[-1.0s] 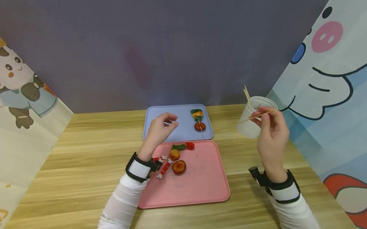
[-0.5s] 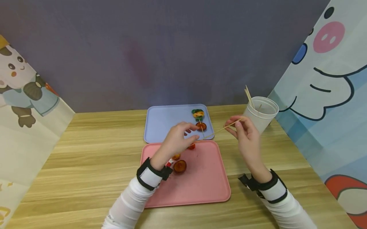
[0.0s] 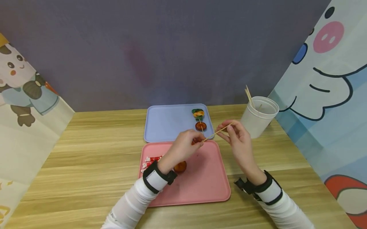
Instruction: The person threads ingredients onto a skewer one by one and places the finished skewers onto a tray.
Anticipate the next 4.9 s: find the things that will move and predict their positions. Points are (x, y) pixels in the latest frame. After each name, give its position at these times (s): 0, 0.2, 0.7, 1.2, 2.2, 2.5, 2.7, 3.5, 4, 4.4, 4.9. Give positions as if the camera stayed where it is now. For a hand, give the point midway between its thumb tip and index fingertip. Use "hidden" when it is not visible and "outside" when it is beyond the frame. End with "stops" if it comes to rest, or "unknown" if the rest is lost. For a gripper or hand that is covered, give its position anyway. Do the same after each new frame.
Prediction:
wooden skewer: (216, 133) (215, 133) (199, 120) (190, 120) (193, 124) (197, 128) (201, 128) (223, 131) (224, 130) (224, 131) (221, 131)
brown mushroom cap: (181, 167) (181, 167) (181, 167) (181, 167) (181, 167) (181, 167) (181, 167) (181, 167) (180, 165) (180, 165) (179, 155)
left hand: (207, 143) (207, 142) (203, 131) (202, 130) (202, 129) (201, 135) (196, 145) (184, 167) (182, 171) (182, 170) (183, 159)
right hand: (228, 125) (228, 122) (227, 127) (221, 141) (217, 149) (221, 149) (226, 148) (246, 147) (249, 147) (250, 147) (247, 146)

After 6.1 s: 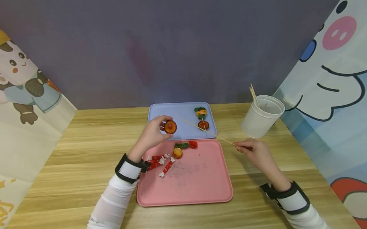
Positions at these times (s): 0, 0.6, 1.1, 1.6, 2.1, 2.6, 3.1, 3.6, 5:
brown mushroom cap: (170, 127) (171, 120) (170, 115) (171, 116) (172, 117) (172, 117) (172, 117) (173, 117) (179, 119)
left hand: (174, 127) (173, 120) (173, 115) (174, 116) (174, 116) (174, 117) (174, 117) (174, 117) (180, 118)

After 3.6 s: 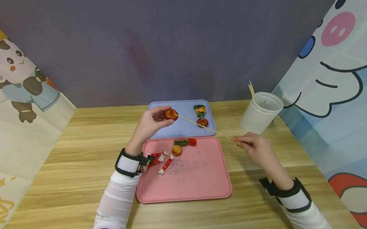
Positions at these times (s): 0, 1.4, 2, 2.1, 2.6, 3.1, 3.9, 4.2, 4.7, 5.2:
wooden skewer: (205, 127) (204, 128) (203, 128) (203, 128) (200, 129) (198, 130) (195, 128) stops
brown mushroom cap: (171, 114) (178, 116) (178, 117) (179, 119) (189, 125) (194, 129) (199, 132) stops
left hand: (173, 115) (179, 116) (180, 117) (181, 118) (191, 126) (197, 129) (202, 132) stops
right hand: (237, 142) (235, 143) (235, 143) (235, 143) (231, 146) (227, 146) (223, 146) (223, 147) stops

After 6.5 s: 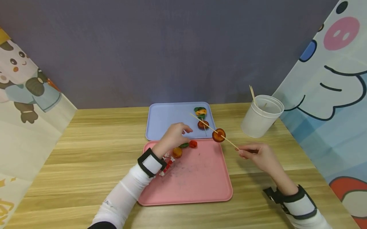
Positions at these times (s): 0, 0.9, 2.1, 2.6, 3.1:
wooden skewer: (214, 131) (226, 131) (224, 131) (218, 129) (213, 126)
brown mushroom cap: (219, 135) (230, 136) (228, 134) (222, 132) (218, 130)
red pepper piece: (193, 144) (194, 143) (194, 139) (186, 130) (179, 119)
left hand: (193, 137) (197, 146) (199, 143) (191, 131) (180, 119)
right hand: (240, 151) (251, 151) (251, 149) (244, 147) (240, 145)

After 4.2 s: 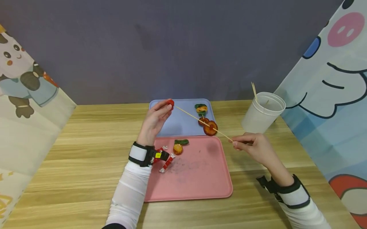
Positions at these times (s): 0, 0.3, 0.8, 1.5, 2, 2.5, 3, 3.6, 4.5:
red pepper piece: (170, 103) (171, 103) (172, 103) (173, 104) (175, 106) (177, 108) (178, 109) (179, 112) (186, 116)
left hand: (170, 102) (170, 102) (171, 102) (173, 103) (175, 105) (178, 108) (178, 108) (181, 112) (186, 117)

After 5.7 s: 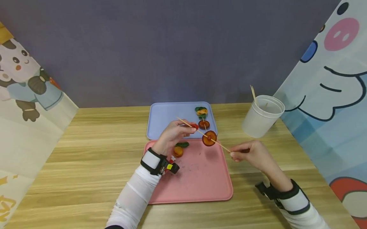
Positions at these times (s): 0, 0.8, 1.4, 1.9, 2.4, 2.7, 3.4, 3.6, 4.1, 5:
wooden skewer: (204, 135) (203, 135) (203, 135) (210, 132) (218, 134) (222, 134) (222, 134) (220, 133) (217, 132) (209, 128)
brown mushroom cap: (209, 138) (208, 139) (208, 138) (215, 136) (222, 138) (226, 137) (225, 137) (224, 136) (221, 135) (214, 132)
red pepper piece: (194, 127) (200, 131) (200, 130) (206, 130) (213, 132) (218, 131) (217, 131) (216, 131) (212, 129) (204, 125)
round yellow-orange food piece: (178, 151) (178, 151) (178, 151) (178, 151) (178, 151) (180, 151) (180, 151) (180, 150) (179, 133) (175, 112)
left hand: (196, 128) (202, 133) (202, 132) (196, 139) (185, 151) (181, 154) (180, 154) (182, 152) (181, 133) (172, 109)
right hand: (233, 153) (232, 154) (231, 154) (237, 152) (244, 153) (247, 152) (247, 152) (247, 152) (244, 150) (239, 148)

